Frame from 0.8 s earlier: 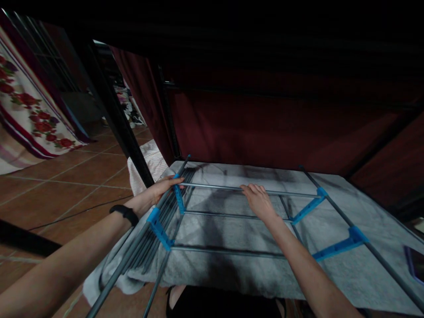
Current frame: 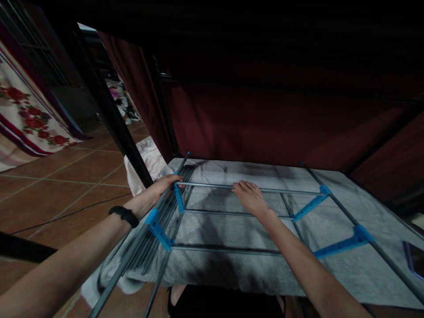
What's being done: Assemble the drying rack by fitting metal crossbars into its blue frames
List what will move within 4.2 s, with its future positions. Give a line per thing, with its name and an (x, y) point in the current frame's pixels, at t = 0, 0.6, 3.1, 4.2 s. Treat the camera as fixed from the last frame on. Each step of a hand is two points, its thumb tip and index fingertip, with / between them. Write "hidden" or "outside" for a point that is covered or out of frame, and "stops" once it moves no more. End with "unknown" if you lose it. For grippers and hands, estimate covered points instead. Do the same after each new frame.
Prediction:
gray metal crossbar: (246, 188) (246, 189) (239, 185) (235, 184)
left hand: (183, 178)/(181, 180) (182, 171)/(181, 180) (234, 179)/(231, 169) (245, 188)/(238, 188)
right hand: (234, 191)/(235, 191) (229, 190)/(233, 190) (315, 206)/(326, 197) (317, 198)/(317, 185)

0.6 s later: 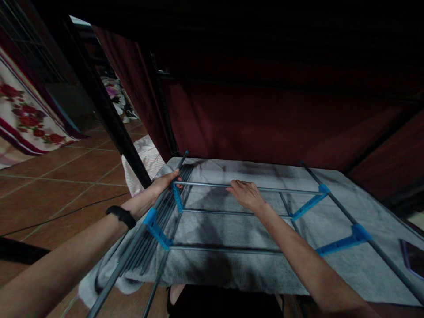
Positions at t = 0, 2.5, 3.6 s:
gray metal crossbar: (245, 188) (239, 184) (235, 183)
left hand: (180, 170)/(180, 179) (234, 178)/(231, 168) (245, 187)/(237, 187)
right hand: (228, 189)/(232, 189) (314, 205)/(326, 196) (316, 197)/(316, 184)

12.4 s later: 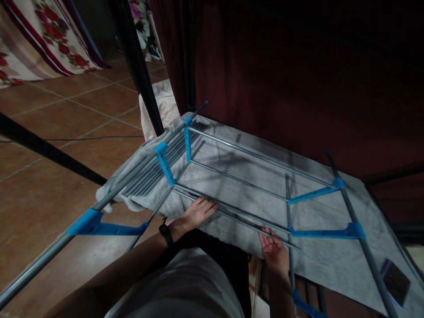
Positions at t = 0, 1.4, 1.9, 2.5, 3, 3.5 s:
gray metal crossbar: (232, 217) (221, 207) (218, 208) (213, 208) (212, 208) (221, 208)
left hand: (206, 210)/(217, 208) (200, 202)/(202, 200) (198, 204)/(201, 201) (205, 215)/(209, 216) (199, 199)/(201, 200) (194, 196)/(198, 191)
right hand: (272, 235)/(272, 235) (272, 228)/(271, 227) (278, 229)/(275, 229) stops

